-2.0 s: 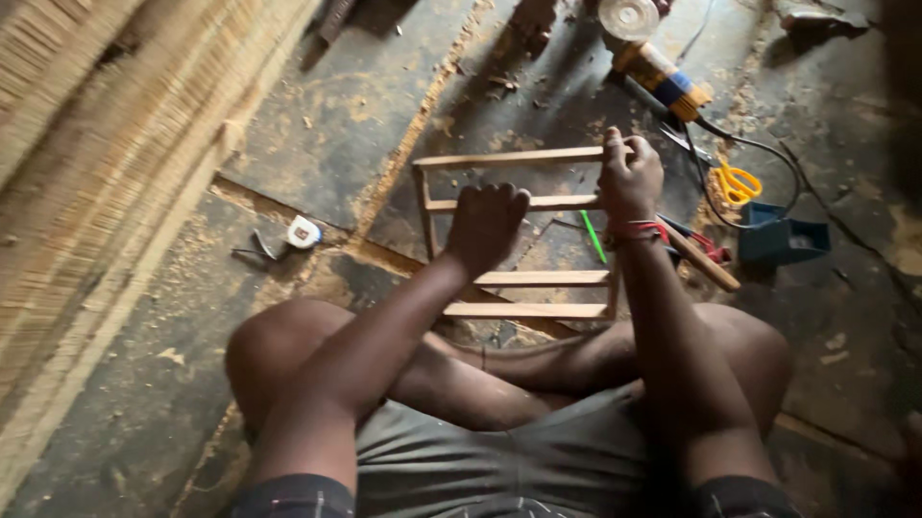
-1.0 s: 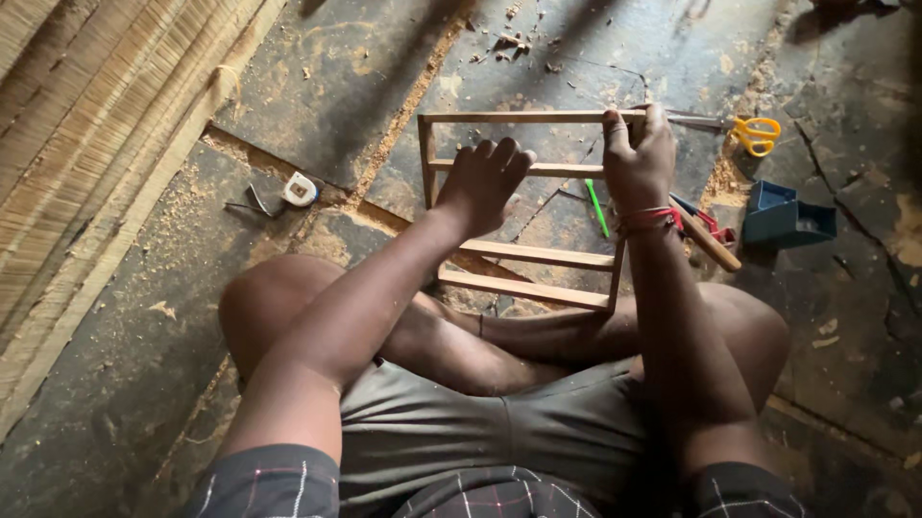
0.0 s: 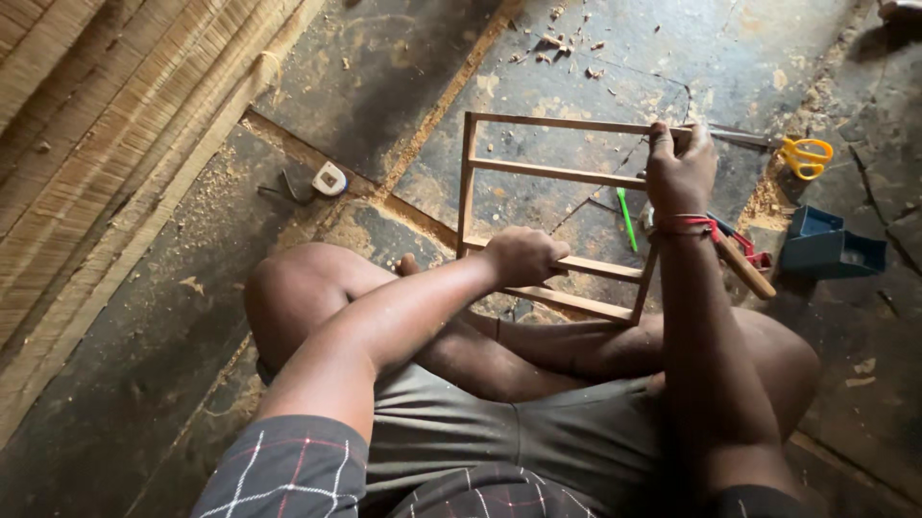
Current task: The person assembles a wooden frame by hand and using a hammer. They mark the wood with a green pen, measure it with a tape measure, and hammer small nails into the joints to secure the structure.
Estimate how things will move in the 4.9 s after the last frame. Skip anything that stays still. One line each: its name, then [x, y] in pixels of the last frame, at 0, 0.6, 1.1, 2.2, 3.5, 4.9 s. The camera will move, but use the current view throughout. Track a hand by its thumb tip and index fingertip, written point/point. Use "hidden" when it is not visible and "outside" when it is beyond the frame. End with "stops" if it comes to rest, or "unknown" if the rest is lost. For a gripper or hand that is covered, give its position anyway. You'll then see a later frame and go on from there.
wooden frame with crossbars: [565, 216] [556, 220] [531, 183] [502, 152] [522, 144] [524, 136]
left hand: [569, 271]/[553, 257] [459, 124]/[452, 157] [431, 105]/[450, 128] [436, 163]/[425, 120] [438, 139]/[437, 133] [480, 74]/[481, 73]
right hand: [657, 120]/[667, 138] [661, 126]/[668, 139] [453, 258]/[463, 235] [534, 236]/[532, 194] [547, 233]/[548, 235] [550, 238]/[555, 240]

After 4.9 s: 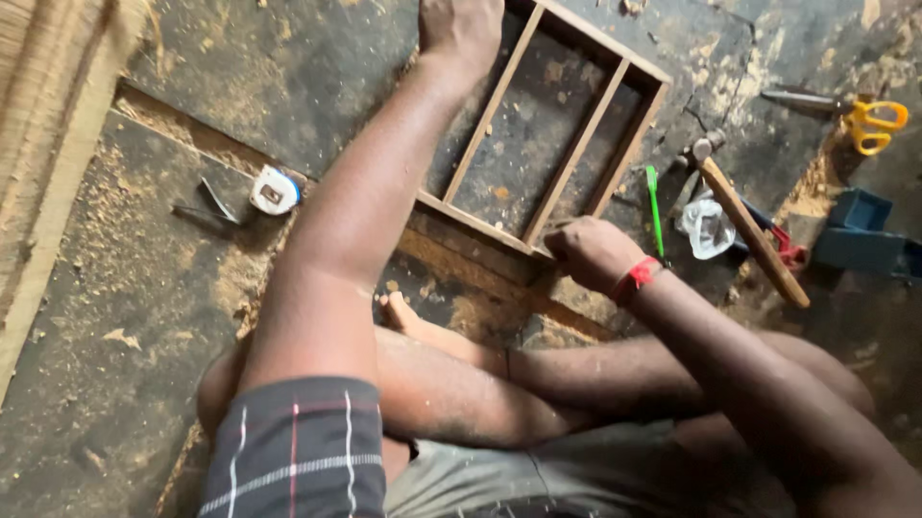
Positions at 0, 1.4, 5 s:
wooden frame with crossbars: [540, 124] [542, 153] [525, 140]
right hand: [559, 262]/[563, 263] [546, 269]/[548, 268] [530, 252]/[541, 245]

